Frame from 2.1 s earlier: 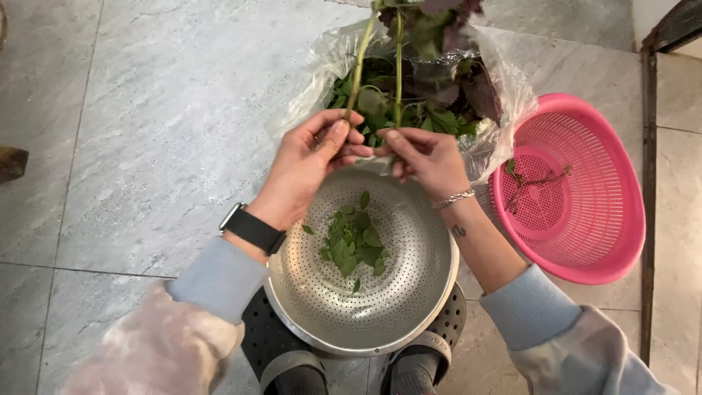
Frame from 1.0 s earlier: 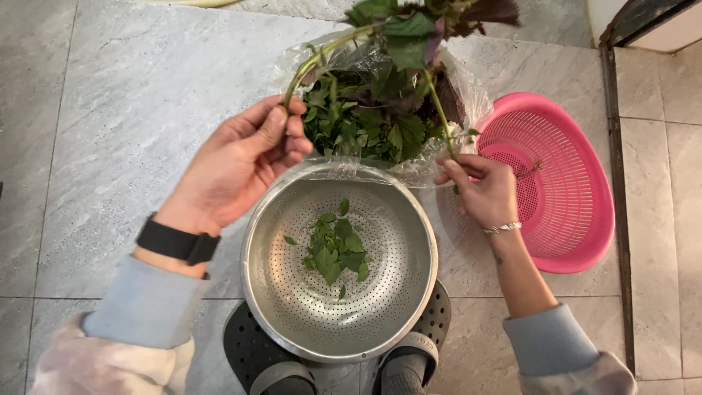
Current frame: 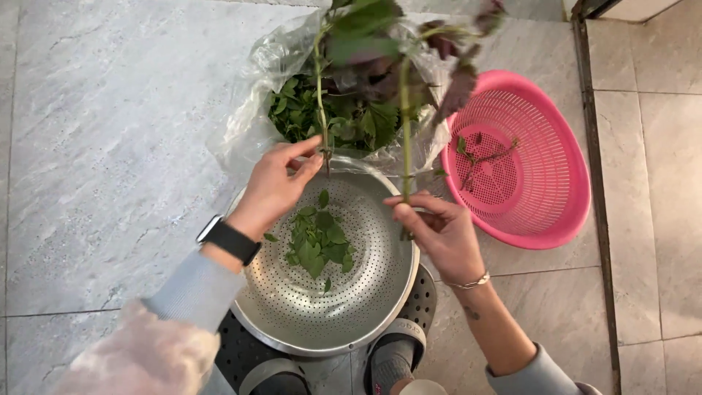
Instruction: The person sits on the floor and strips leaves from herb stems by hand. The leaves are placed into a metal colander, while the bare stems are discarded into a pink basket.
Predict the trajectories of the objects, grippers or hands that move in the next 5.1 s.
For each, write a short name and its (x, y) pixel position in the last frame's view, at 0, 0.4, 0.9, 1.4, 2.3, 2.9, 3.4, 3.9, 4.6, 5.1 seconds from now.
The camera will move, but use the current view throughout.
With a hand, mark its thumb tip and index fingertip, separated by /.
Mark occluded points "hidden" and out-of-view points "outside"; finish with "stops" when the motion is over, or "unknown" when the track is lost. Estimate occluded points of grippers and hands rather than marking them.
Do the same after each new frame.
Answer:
perilla stem with green and purple leaves: (405, 88) (341, 132) (307, 171) (308, 183) (299, 186) (311, 195) (348, 181) (345, 184) (347, 175) (292, 169)
perilla stem with green and purple leaves: (319, 66) (279, 165) stops
left hand: (322, 162)/(320, 140) (320, 224)/(317, 209) (331, 262)/(309, 238) (322, 268)/(301, 237) (311, 250)/(301, 233) (326, 255)/(326, 253) (324, 267)/(326, 251) (321, 263)/(320, 259) (346, 294)/(346, 281) (329, 264)/(322, 267)
right hand: (397, 209)/(393, 201) (351, 240)/(346, 232) (341, 284)/(338, 273) (336, 285)/(332, 273) (332, 284)/(327, 279) (347, 283)/(347, 268) (352, 270)/(352, 263) (348, 271)/(348, 266) (344, 259)/(345, 251) (341, 295)/(342, 291)

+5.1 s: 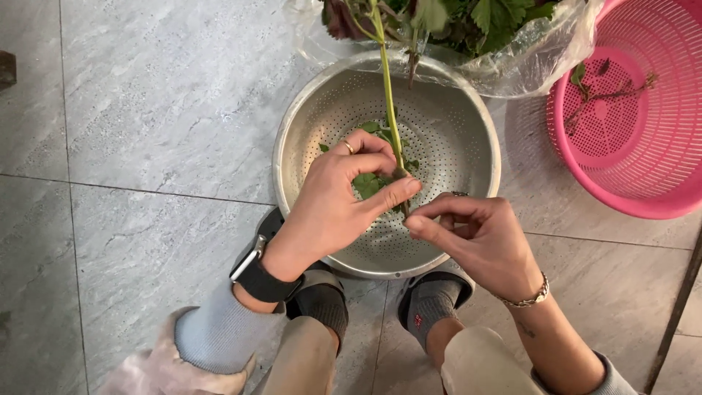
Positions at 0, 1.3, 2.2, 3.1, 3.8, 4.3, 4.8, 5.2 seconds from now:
perilla stem with green and purple leaves: (385, 60) (403, 63) (398, 61) (397, 62) (401, 62) (416, 61) (404, 61) (405, 60)
left hand: (416, 187)/(400, 190) (401, 191)/(394, 187) (403, 190)/(395, 189) (410, 186)/(396, 184) (401, 185)/(400, 181) (406, 190)/(405, 181) stops
right hand: (412, 225)/(410, 222) (416, 214)/(416, 208) (416, 216)/(415, 207) (415, 215)/(415, 209) (417, 214)/(413, 209) stops

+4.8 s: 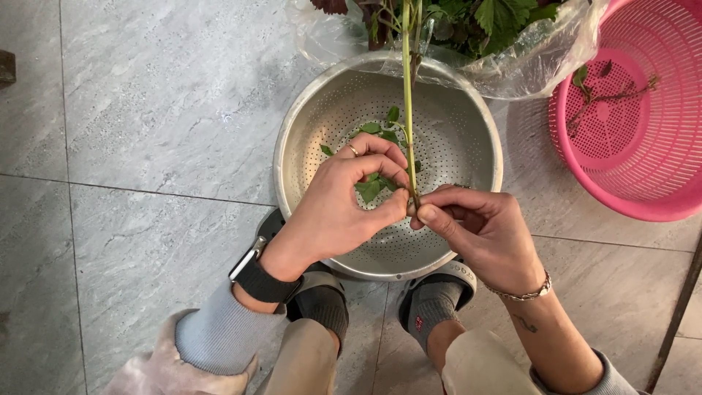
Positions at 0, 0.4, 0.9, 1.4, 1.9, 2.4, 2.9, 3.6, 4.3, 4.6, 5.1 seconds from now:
perilla stem with green and purple leaves: (407, 60) (408, 60) (430, 61) (383, 39) (373, 10) (387, 28) (390, 22) (418, 48) (450, 123) (426, 147) (428, 148)
left hand: (406, 196)/(406, 193) (407, 191)/(408, 190) (392, 170)/(392, 166) (411, 193)/(416, 182) (399, 200)/(400, 185) (401, 202)/(405, 185) (403, 188)/(407, 182) (418, 194)/(418, 189) (402, 157)/(399, 122) (403, 171)/(404, 153) (399, 180)/(397, 167)
right hand: (422, 215)/(414, 208) (423, 214)/(414, 206) (435, 207)/(426, 202) (409, 218)/(402, 209) (620, 91)/(623, 82) (581, 101)/(585, 68) (625, 99)/(615, 80) (427, 169)/(412, 158) (435, 171)/(417, 181) (418, 193)/(405, 213) (425, 185)/(408, 209)

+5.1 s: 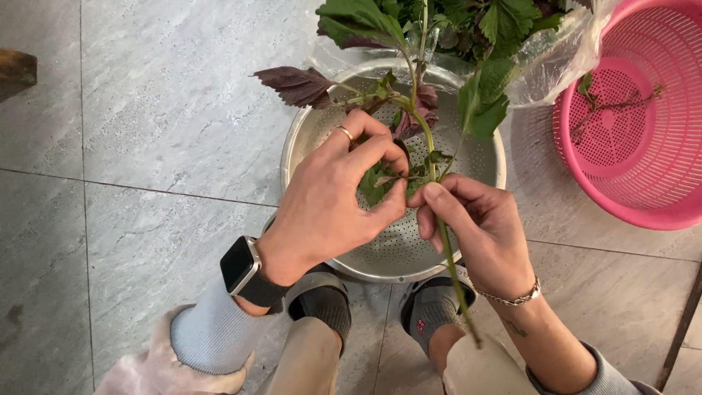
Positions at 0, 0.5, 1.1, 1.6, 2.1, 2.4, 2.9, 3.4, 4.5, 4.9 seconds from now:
perilla stem with green and purple leaves: (430, 151) (429, 151) (426, 151) (430, 153) (450, 139) (441, 140) (435, 141) (449, 133) (419, 177) (416, 183)
dark purple perilla leaf: (399, 149) (403, 160) (397, 164) (384, 157) (402, 152) (394, 163) (387, 183) (394, 177) hidden hidden
left hand: (401, 182)/(400, 169) (406, 181)/(402, 159) (403, 182)/(399, 168) (397, 167)/(398, 164) (397, 166)/(399, 150) (395, 166)/(397, 159) (388, 160)/(392, 152) (385, 162)/(392, 157) (410, 172)/(408, 167) (405, 176)/(391, 161)
right hand: (427, 188)/(410, 210) (430, 187)/(414, 216) (426, 188)/(412, 217) (431, 186)/(412, 213) (457, 175)/(436, 200) (452, 180)/(432, 208) (444, 182)/(426, 207) (448, 175)/(426, 194) (419, 198)/(408, 212) (420, 198)/(408, 212)

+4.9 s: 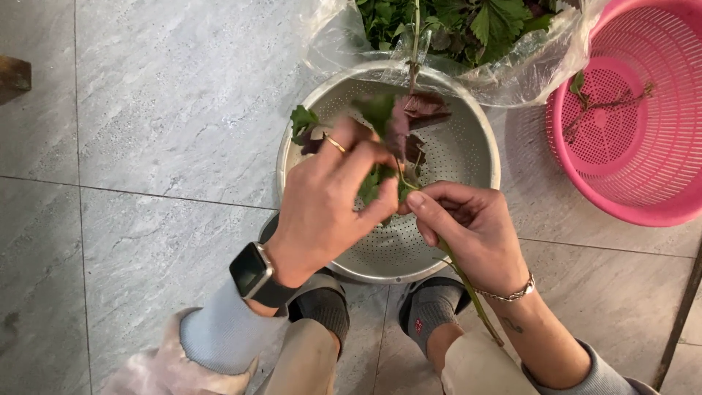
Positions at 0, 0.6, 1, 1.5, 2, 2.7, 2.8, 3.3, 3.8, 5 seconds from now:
perilla stem with green and purple leaves: (408, 184) (441, 145) (446, 143) (457, 143) (430, 160) (423, 165) (422, 164) (414, 178) (445, 177) (433, 198)
left hand: (396, 178)/(383, 163) (397, 182)/(397, 140) (391, 181)/(389, 173) (383, 166)/(377, 164) (389, 166)/(390, 144) (387, 166)/(387, 159) (381, 165)/(381, 154) (409, 182)/(411, 182) (445, 228)/(423, 232) (409, 190)/(410, 183)
right hand: (412, 199)/(400, 213) (451, 181)/(427, 208) (457, 176)/(433, 204) (464, 168)/(440, 183) (438, 183)/(421, 202) (432, 189)/(414, 205) (430, 190)/(415, 204) (429, 203)/(419, 194) (442, 191)/(442, 193) (427, 216)/(433, 215)

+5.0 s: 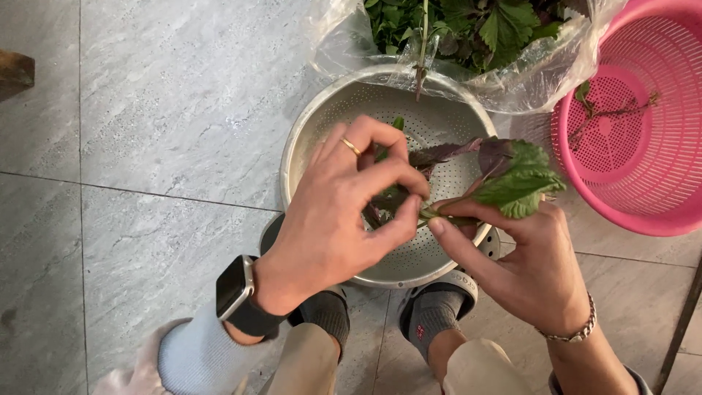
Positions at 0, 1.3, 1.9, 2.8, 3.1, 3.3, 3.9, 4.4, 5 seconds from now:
perilla stem with green and purple leaves: (441, 205) (446, 197) (457, 190) (453, 187) (454, 186) (445, 204) (431, 252) (433, 249) (434, 230)
left hand: (418, 198)/(419, 191) (412, 205)/(413, 202) (399, 193)/(397, 189) (398, 191)/(398, 184) (386, 175)/(387, 170) (386, 177)/(388, 170) (415, 203)/(428, 196) (416, 206)/(418, 203) (414, 199)/(421, 190)
right hand: (435, 223)/(440, 223) (438, 217)/(436, 215) (454, 203)/(454, 202) (446, 202)/(441, 202) (452, 195)/(437, 185) (447, 202)/(432, 207) (429, 248)/(420, 257) (429, 247)/(424, 257) (433, 231)/(432, 236)

